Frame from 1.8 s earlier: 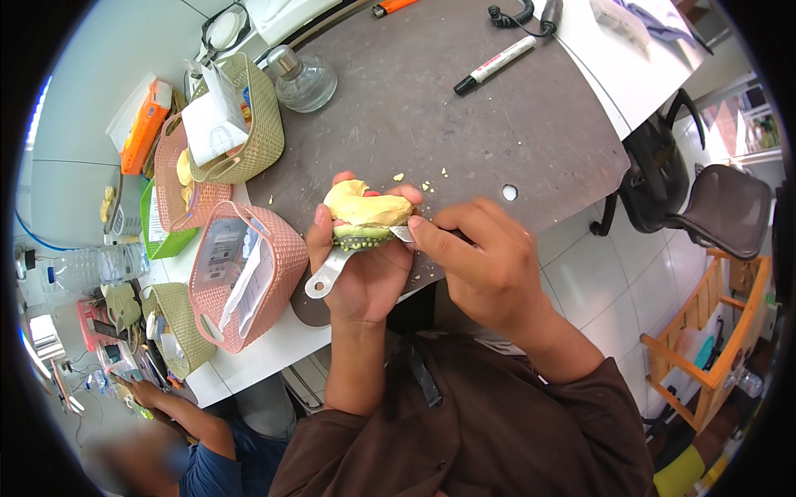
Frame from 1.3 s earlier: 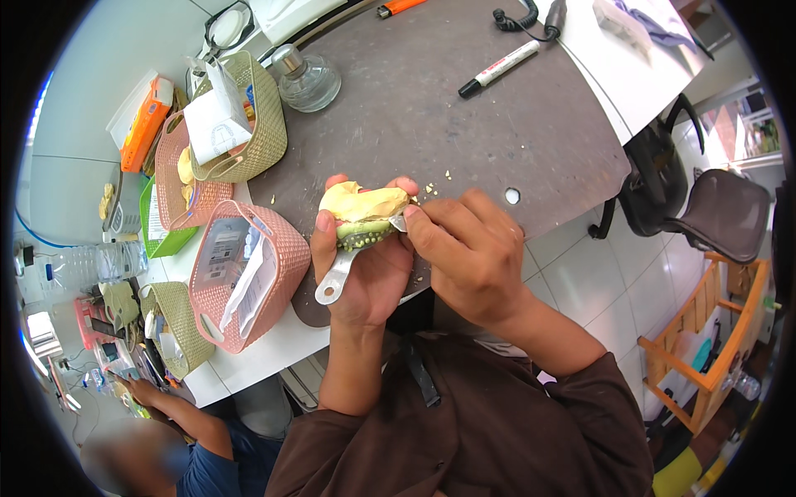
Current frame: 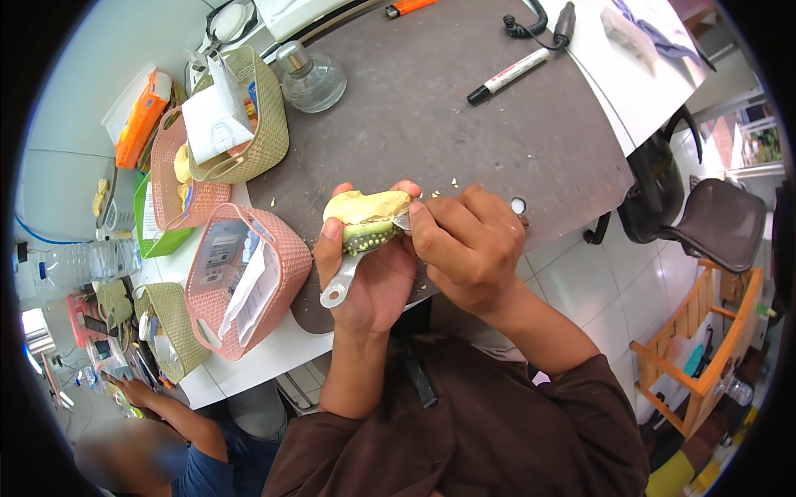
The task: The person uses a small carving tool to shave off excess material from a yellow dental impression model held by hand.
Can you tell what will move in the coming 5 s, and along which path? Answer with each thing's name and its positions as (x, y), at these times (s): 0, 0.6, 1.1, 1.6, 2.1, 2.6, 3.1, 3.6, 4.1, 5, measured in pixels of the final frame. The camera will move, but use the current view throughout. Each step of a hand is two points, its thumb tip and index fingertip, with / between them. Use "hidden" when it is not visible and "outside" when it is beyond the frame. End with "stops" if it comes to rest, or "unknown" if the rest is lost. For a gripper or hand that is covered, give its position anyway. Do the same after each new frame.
small carving knife with brown handle: (405, 222) (454, 209) (404, 246) (408, 241) (406, 236) (408, 236) (404, 223) (403, 223) (403, 223) (407, 231)
left hand: (323, 223)/(346, 177) (303, 221)/(328, 175) (336, 231)/(328, 189) (359, 223)/(327, 185) (381, 225)/(327, 185) (382, 230)/(333, 186) (376, 221)/(327, 180) (373, 221)/(324, 180) (374, 220)/(322, 179) (350, 223)/(325, 184)
right hand: (416, 226)/(415, 221) (455, 221)/(440, 201) (448, 272)/(411, 245) (457, 268)/(415, 240) (442, 262)/(408, 233) (440, 254)/(412, 230) (440, 234)/(409, 215) (433, 237)/(409, 216) (427, 237)/(413, 217) (429, 245)/(409, 224)

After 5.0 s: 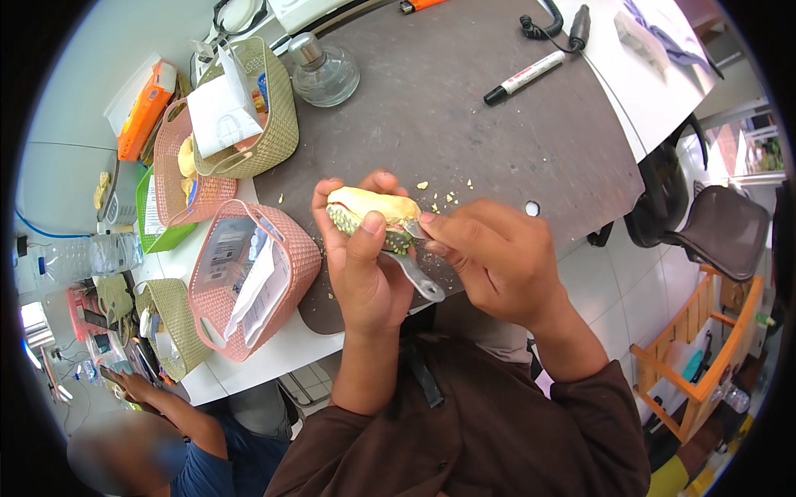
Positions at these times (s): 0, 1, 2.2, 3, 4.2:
yellow dental model in metal impression tray: (372, 214) (394, 225) (392, 242) (382, 240) (373, 227)
small carving knife with brown handle: (422, 232) (460, 248) (435, 265) (416, 252) (453, 254)
left hand: (363, 222)/(337, 182) (323, 214)/(373, 150) (415, 264)/(353, 201) (412, 257)/(342, 211) (324, 197)/(384, 179)
right hand: (442, 247)/(424, 225) (425, 267)/(430, 210) (462, 285)/(445, 262) (444, 267)/(422, 246) (490, 278)/(470, 255)

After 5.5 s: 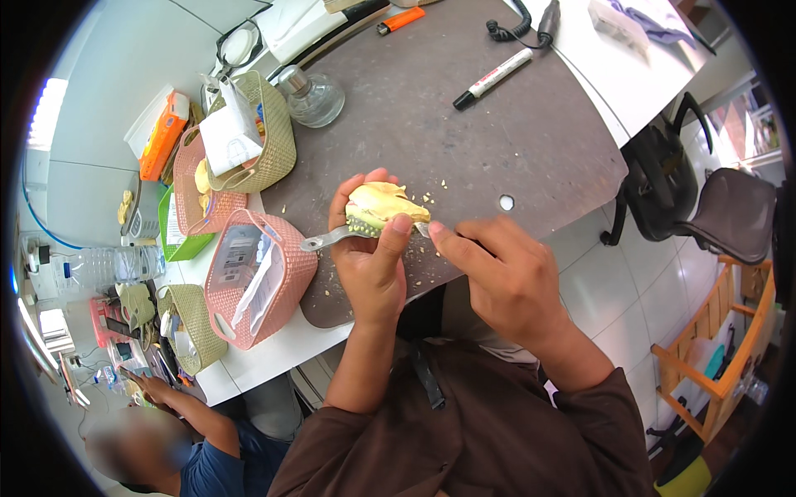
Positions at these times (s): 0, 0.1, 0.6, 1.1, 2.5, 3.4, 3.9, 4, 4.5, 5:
yellow dental model in metal impression tray: (381, 209) (381, 207) (381, 207) (376, 205) (374, 204) (372, 204) (374, 226) (375, 229) stops
small carving knife with brown handle: (425, 231) (426, 228) (426, 222) (418, 224) (401, 216) (405, 218) (452, 201) (462, 198) (421, 253) (413, 243)
left hand: (405, 218)/(357, 175) (406, 217)/(358, 173) (404, 218)/(354, 174) (379, 215)/(346, 175) (377, 211)/(347, 178) (377, 212)/(345, 178) (341, 229)/(346, 199) (350, 234)/(351, 201) (382, 250)/(359, 206) (392, 241)/(363, 206)
right hand: (469, 257)/(438, 230) (460, 256)/(433, 228) (449, 240)/(431, 220) (452, 241)/(431, 221) (430, 235)/(412, 215) (427, 231)/(409, 211) (471, 224)/(444, 197) (469, 219)/(448, 189) (455, 269)/(432, 251) (443, 259)/(428, 240)

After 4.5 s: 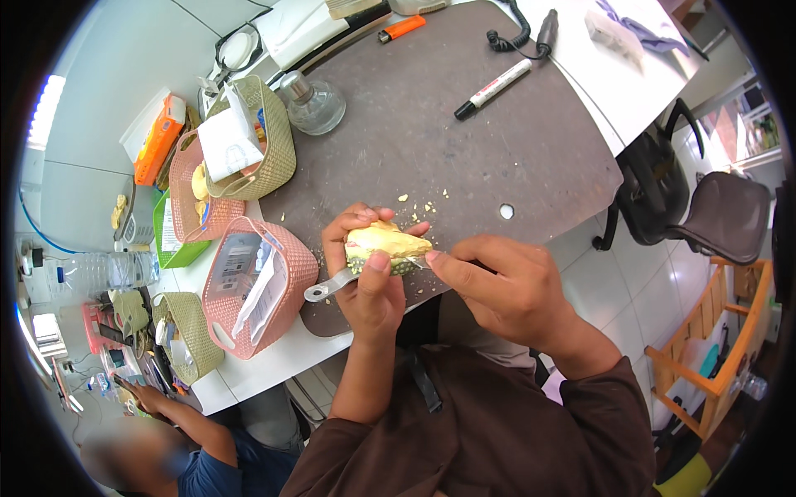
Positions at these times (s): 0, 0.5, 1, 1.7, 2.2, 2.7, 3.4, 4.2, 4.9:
yellow dental model in metal impression tray: (384, 247) (381, 242) (379, 240) (376, 241) (380, 239) (380, 239) (377, 240) (389, 237) (379, 230)
small carving knife with brown handle: (424, 262) (415, 251) (411, 249) (407, 252) (406, 253) (402, 250) (404, 248) (410, 245) (432, 242)
left hand: (386, 259)/(362, 216) (395, 250)/(365, 215) (390, 247)/(359, 213) (379, 249)/(356, 213) (364, 253)/(354, 212) (386, 251)/(359, 213) (391, 249)/(358, 217) (392, 243)/(385, 221) (331, 236)/(350, 207)
right hand: (458, 277)/(435, 260) (445, 267)/(430, 249) (438, 262)/(424, 248) (439, 264)/(425, 255) (439, 272)/(420, 252) (428, 268)/(421, 255) (423, 258)/(414, 246) (433, 255)/(425, 249) (461, 262)/(436, 230)

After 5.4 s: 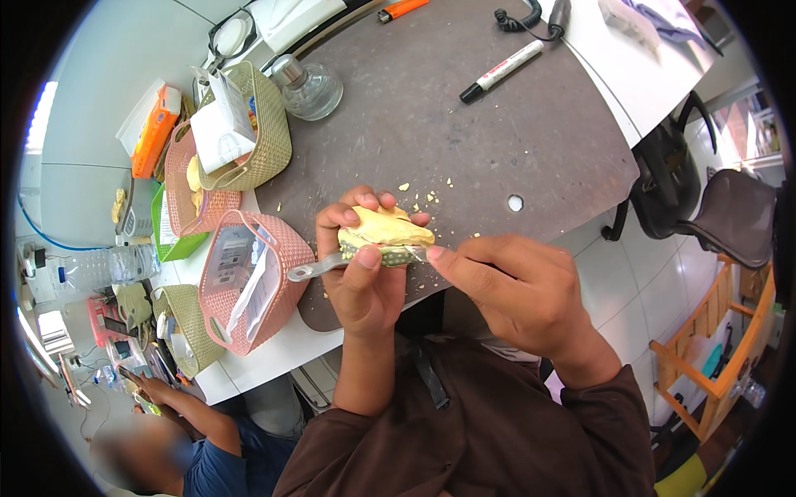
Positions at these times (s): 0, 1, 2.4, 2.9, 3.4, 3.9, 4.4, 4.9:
yellow dental model in metal impression tray: (383, 236) (381, 232) (372, 243) (371, 239) (381, 242) (376, 244) (378, 236) (415, 208)
small carving knife with brown handle: (424, 255) (415, 244) (427, 253) (442, 260) (401, 253) (399, 251) (421, 236) (470, 203)
left hand: (368, 256)/(354, 218) (396, 246)/(365, 199) (378, 260)/(357, 233) (350, 255)/(338, 220) (372, 263)/(359, 229) (378, 257)/(363, 224) (399, 241)/(376, 208) (418, 221)/(379, 191)
right hand: (469, 274)/(438, 253) (450, 261)/(423, 236) (445, 267)/(411, 246) (478, 273)/(450, 254) (446, 270)/(420, 248) (433, 269)/(413, 248) (433, 247)/(419, 233) (437, 213)/(431, 166)

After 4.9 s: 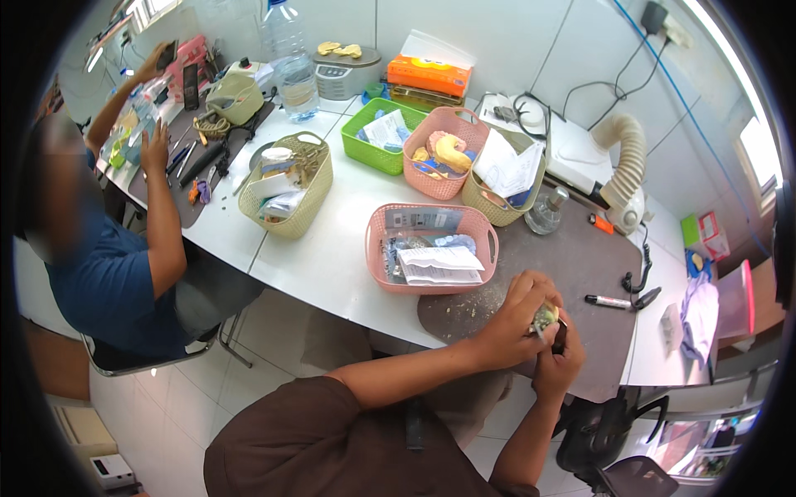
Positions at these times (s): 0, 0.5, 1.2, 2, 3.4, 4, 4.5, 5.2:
yellow dental model in metal impression tray: (545, 319) (596, 288) (596, 300) (536, 314) (505, 317) (499, 310) (498, 312) (513, 327)
small carving knife with brown handle: (558, 340) (583, 350) (571, 369) hidden (507, 338) (504, 327) (502, 332) (513, 344)
left hand: (551, 327)/(557, 300) (539, 323)/(553, 269) (534, 329)/(553, 293) (519, 345)/(534, 275) (506, 314)/(508, 294) (504, 315)/(505, 288) (502, 319)/(505, 288) (508, 329)/(516, 305)
right hand: (542, 330)/(558, 309) (612, 310)/(589, 304) (618, 324)/(580, 315) (549, 336)/(567, 319) (508, 364)/(515, 342) (504, 350)/(511, 329) (501, 347)/(504, 332) (513, 363)/(519, 345)

